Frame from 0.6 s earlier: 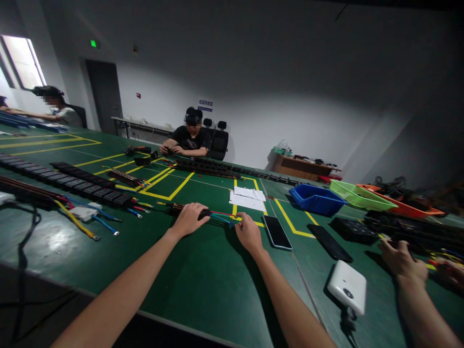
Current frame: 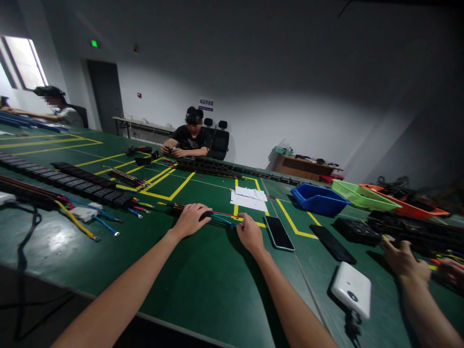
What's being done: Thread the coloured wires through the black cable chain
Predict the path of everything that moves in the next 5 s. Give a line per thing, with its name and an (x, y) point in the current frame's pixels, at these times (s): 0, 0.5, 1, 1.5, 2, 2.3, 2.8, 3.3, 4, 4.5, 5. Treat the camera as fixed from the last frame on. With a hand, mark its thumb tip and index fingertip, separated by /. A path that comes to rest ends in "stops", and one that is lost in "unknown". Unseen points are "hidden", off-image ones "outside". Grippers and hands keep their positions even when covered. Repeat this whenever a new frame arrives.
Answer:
left hand: (210, 218)/(213, 211) (210, 217)/(206, 206) (212, 216)/(206, 208) (208, 218)/(199, 206) (208, 218)/(199, 210) stops

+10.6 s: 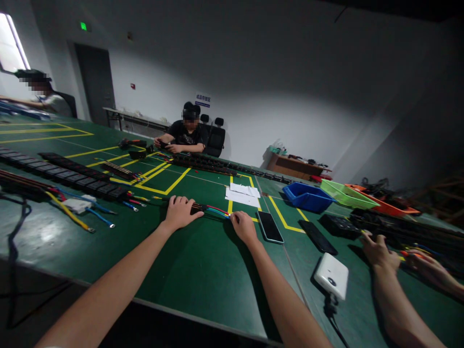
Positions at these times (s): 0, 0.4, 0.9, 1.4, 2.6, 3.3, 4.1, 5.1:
right hand: (232, 215)/(231, 220) (231, 218)/(230, 219) (231, 215)/(230, 212) (232, 214)/(231, 217) (231, 215)/(231, 217) (233, 212)/(233, 208) (231, 213)/(231, 212) (231, 213)/(231, 219)

